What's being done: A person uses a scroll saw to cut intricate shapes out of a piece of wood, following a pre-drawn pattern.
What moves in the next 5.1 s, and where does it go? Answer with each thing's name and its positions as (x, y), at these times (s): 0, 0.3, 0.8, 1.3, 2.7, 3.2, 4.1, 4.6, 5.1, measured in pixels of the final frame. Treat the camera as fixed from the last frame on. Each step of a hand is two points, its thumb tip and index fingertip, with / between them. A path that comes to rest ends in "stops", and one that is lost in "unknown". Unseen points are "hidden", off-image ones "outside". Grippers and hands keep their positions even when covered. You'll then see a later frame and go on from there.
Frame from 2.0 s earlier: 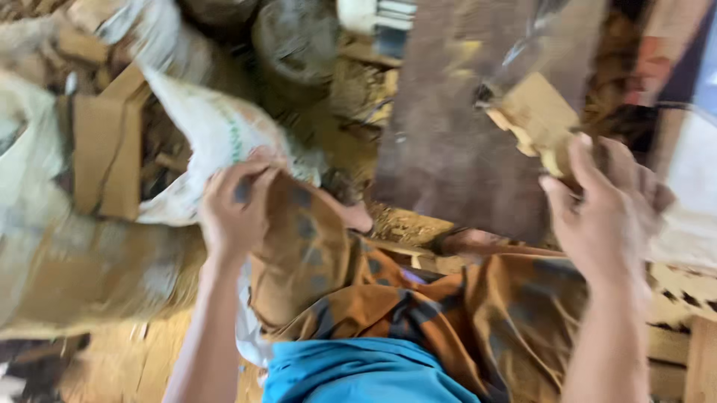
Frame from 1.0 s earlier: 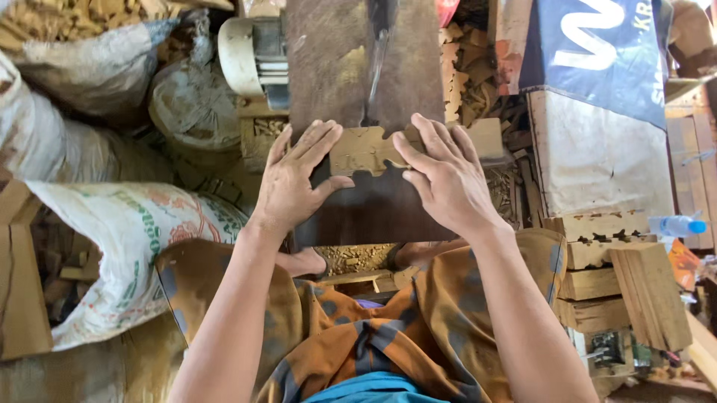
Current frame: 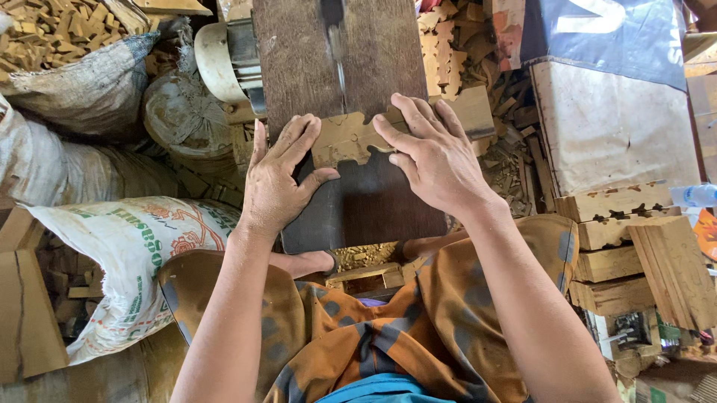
carved wooden piece with notched edges: (403, 128) (403, 124) (399, 100) (387, 79) (360, 62) (356, 57) (343, 49) (319, 54) (299, 71)
left hand: (340, 169)/(321, 119) (341, 167)/(321, 119) (351, 170)/(329, 132) (352, 169)/(335, 136) (336, 88)/(322, 62) (345, 90)/(326, 59) (343, 82)/(316, 43) (338, 87)/(302, 29) (338, 104)/(324, 46)
right hand: (392, 158)/(374, 123) (394, 153)/(374, 118) (332, 166)/(369, 104) (345, 163)/(362, 85) (369, 155)/(342, 76) (364, 148)/(374, 83) (337, 138)/(373, 80) (350, 139)/(361, 71) (362, 130)/(340, 65)

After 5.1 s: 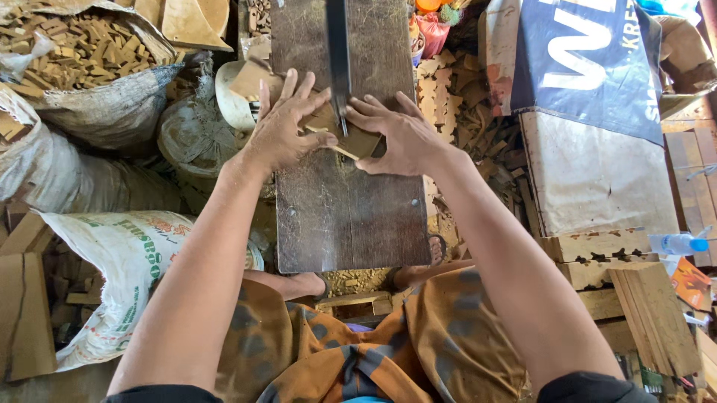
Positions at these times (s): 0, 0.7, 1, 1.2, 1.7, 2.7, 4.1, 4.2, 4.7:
carved wooden piece with notched edges: (307, 110) (294, 119) (292, 119) (295, 117) (444, 173) (312, 170) (333, 205) (339, 204) (372, 200)
left hand: (339, 140)/(331, 90) (337, 141)/(325, 104) (335, 137)/(327, 103) (336, 132)/(314, 86) (204, 192)/(186, 174) (281, 187)/(255, 147) (294, 278)/(288, 230) (317, 289)/(305, 232) (399, 281)/(371, 238)
right hand: (358, 164)/(344, 107) (359, 159)/(339, 115) (360, 160)/(340, 114) (356, 149)/(344, 113) (490, 237)/(497, 194) (355, 192)/(360, 152) (360, 182)/(346, 127) (344, 186)/(344, 126) (336, 206)/(337, 120)

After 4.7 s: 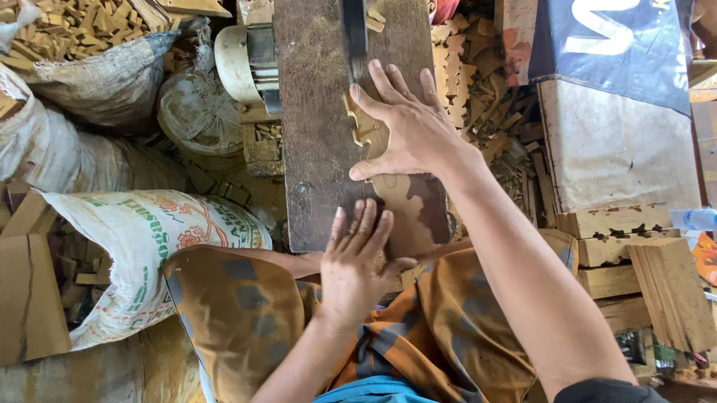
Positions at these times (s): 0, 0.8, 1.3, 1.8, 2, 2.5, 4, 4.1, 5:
carved wooden piece with notched edges: (390, 174) (411, 150) (418, 117) (417, 108) (447, 124) (419, 146) (411, 94) (410, 90) (376, 71)
left hand: (419, 259)/(389, 214) (342, 103)/(336, 99) (343, 111)/(331, 112) (340, 107)/(328, 110) (278, 123)/(277, 122) (364, 187)/(338, 127) (356, 174)/(341, 129) (359, 174)/(342, 130) (347, 91)/(322, 59)
right hand: (351, 180)/(351, 85) (386, 172)/(346, 83) (392, 142)/(393, 97) (395, 134)/(389, 92) (424, 139)/(426, 106) (405, 171)/(386, 139) (349, 162)/(379, 96) (349, 159)/(376, 94) (382, 167)/(356, 104)

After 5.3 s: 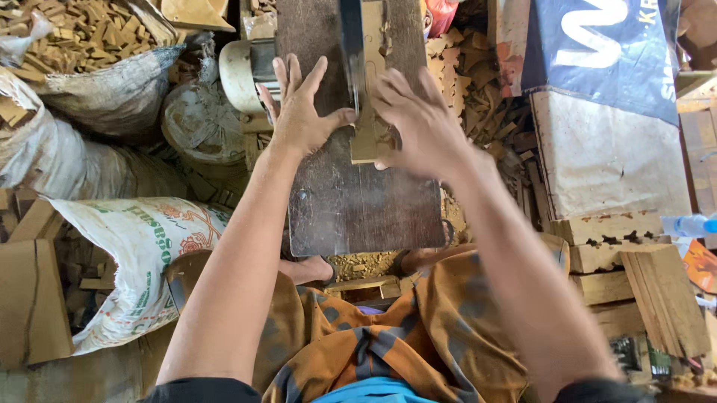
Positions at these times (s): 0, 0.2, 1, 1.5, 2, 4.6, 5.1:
carved wooden piece with notched edges: (370, 83) (370, 83) (336, 87) (317, 96) (311, 97) (618, 225) (613, 223)
rectangular wooden plank with drawn pattern: (669, 299) (669, 299) (669, 299) (669, 299) (669, 299) (669, 299) (659, 282)
left hand: (358, 110)/(322, 59) (359, 109)/(319, 57) (351, 117)/(311, 50) (348, 125)/(331, 61) (347, 122)/(332, 70) unknown
right hand: (381, 161)/(370, 98) (328, 164)/(390, 112) (360, 156)/(370, 96) (368, 153)/(358, 93) (369, 148)/(352, 91) (556, 223)/(577, 220) (680, 289)/(695, 285)

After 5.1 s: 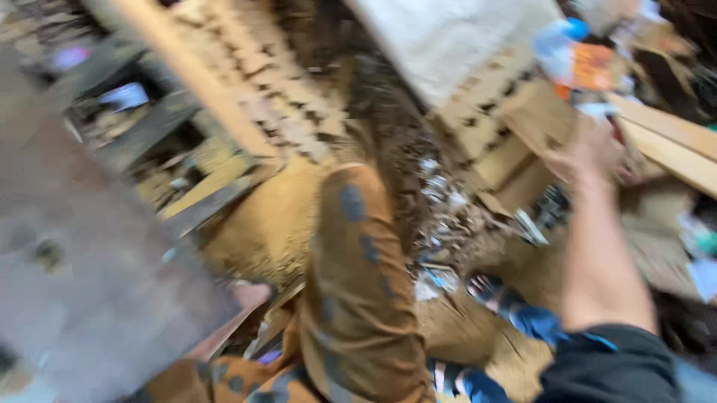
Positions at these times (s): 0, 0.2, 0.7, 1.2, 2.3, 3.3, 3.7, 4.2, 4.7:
rectangular wooden plank with drawn pattern: (555, 129) (568, 131) (312, 163) (144, 256) (109, 231) (91, 218) (84, 199) (45, 192) (9, 194)
right hand: (569, 133)/(582, 120) (554, 142)/(573, 131) (314, 224)/(281, 163) (148, 314)/(74, 271) (102, 299)/(27, 246) (61, 332)/(5, 233) (75, 313)/(10, 224) (75, 315)/outside (67, 319)/outside

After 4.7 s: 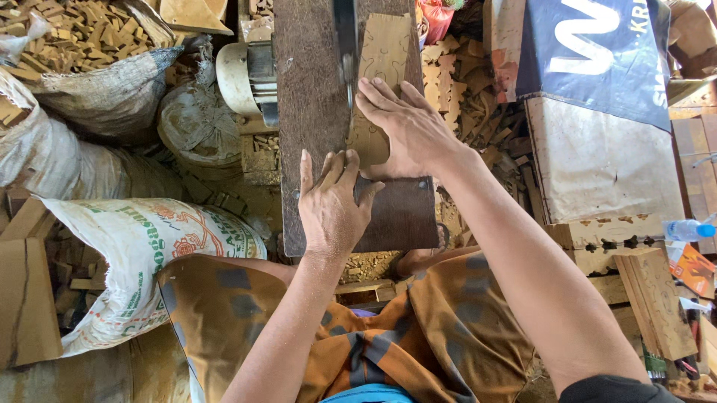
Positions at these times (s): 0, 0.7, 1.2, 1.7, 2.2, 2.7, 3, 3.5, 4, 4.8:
rectangular wooden plank with drawn pattern: (379, 95) (374, 91) (372, 91) (373, 85) (373, 85) (371, 81) (371, 80) (371, 78) (350, 77) (317, 86)
left hand: (384, 185)/(355, 155) (356, 177)/(356, 151) (346, 167)/(359, 151) (343, 163)/(359, 150) (346, 159)/(362, 149) (337, 156)/(352, 150) (328, 98)/(312, 73) (358, 102)/(320, 54) (350, 102)/(309, 51) (346, 115)/(319, 59)
right hand: (362, 177)/(357, 92) (366, 172)/(352, 89) (370, 171)/(350, 88) (369, 169)/(352, 89) (369, 163)/(352, 87) (371, 165)/(351, 85) (370, 167)/(348, 85) (346, 162)/(399, 112) (347, 147)/(392, 101) (361, 146)/(369, 81)

